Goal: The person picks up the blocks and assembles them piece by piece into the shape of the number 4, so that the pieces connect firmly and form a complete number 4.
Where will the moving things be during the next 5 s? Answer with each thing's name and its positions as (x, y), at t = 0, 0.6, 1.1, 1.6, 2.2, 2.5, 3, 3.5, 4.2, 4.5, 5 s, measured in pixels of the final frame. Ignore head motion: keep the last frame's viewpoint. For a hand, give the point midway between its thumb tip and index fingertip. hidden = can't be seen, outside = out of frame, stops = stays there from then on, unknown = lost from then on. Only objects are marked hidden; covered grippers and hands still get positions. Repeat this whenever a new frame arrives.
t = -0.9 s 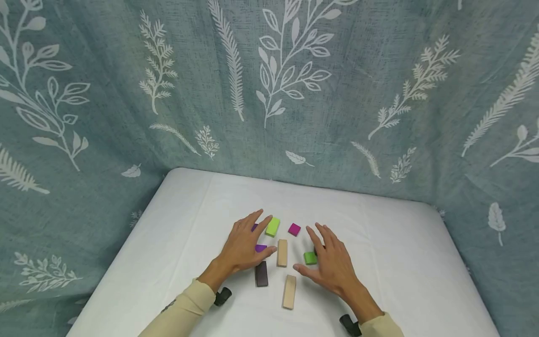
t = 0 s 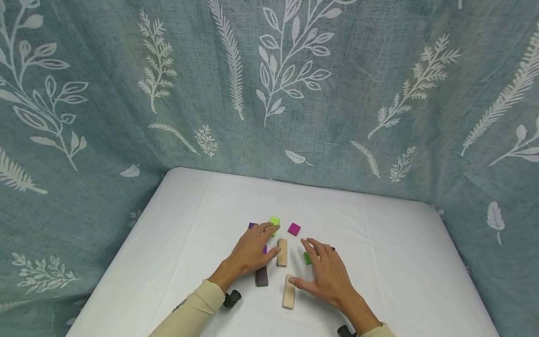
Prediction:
light wooden rectangular block: (282, 253) (282, 253) (282, 253) (282, 253) (282, 253) (282, 253) (282, 253) (283, 253) (284, 255) (285, 258) (285, 263)
left hand: (285, 235) (288, 237) (291, 237) (293, 237) (295, 239) (295, 240) (295, 241) (294, 243) (295, 246) (296, 250) (296, 255)
right hand: (301, 255) (299, 265) (299, 269) (298, 271) (296, 273) (296, 276) (296, 278) (294, 286) (289, 291) stops

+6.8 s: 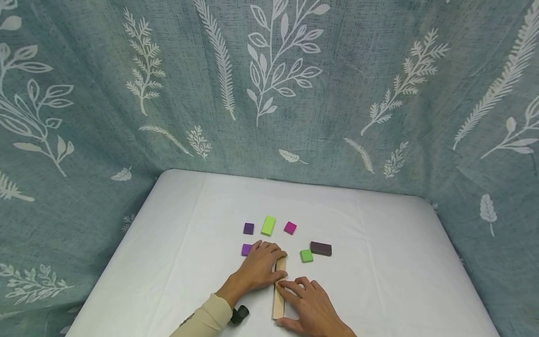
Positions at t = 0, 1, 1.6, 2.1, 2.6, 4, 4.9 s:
small green square block: (307, 256) (307, 256) (307, 256) (307, 256) (307, 256) (303, 253) (286, 248)
left hand: (292, 260) (285, 272) (290, 277) (291, 275) unknown
right hand: (282, 298) (282, 300) (293, 284) (309, 261) (311, 257) (306, 249) (289, 245)

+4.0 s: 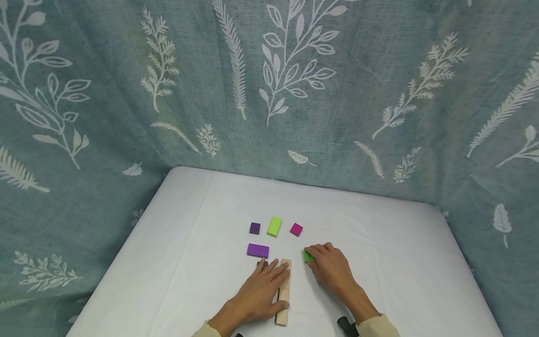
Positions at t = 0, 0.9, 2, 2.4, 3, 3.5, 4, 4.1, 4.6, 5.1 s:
small green square block: (309, 256) (292, 250) (289, 252) stops
right hand: (313, 252) (296, 247) (292, 250) (292, 250) (292, 250) (293, 249) (297, 246) (300, 245) (323, 249) (332, 254)

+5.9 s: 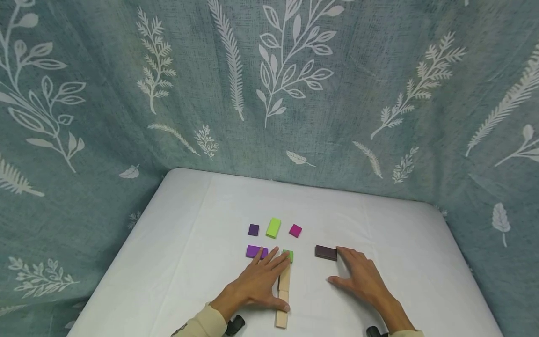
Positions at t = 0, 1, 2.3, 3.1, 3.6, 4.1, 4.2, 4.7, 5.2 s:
dark brown rectangular block: (326, 253) (326, 253) (325, 252) (314, 254) (307, 258) (304, 257) stops
right hand: (336, 258) (335, 254) (333, 249) (323, 252) (315, 256) (312, 256) stops

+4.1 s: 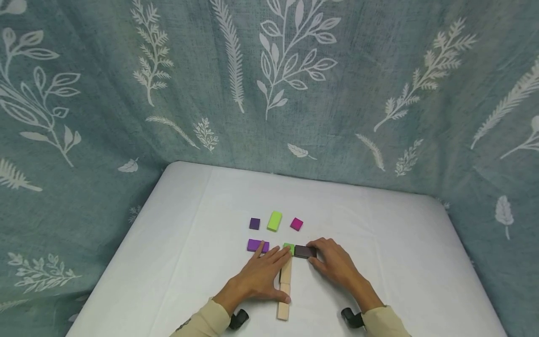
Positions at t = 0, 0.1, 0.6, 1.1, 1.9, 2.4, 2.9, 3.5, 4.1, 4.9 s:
right hand: (313, 250) (313, 249) (313, 250) (312, 250) (312, 246) (320, 236) (319, 232) (316, 228) (312, 225) (308, 224)

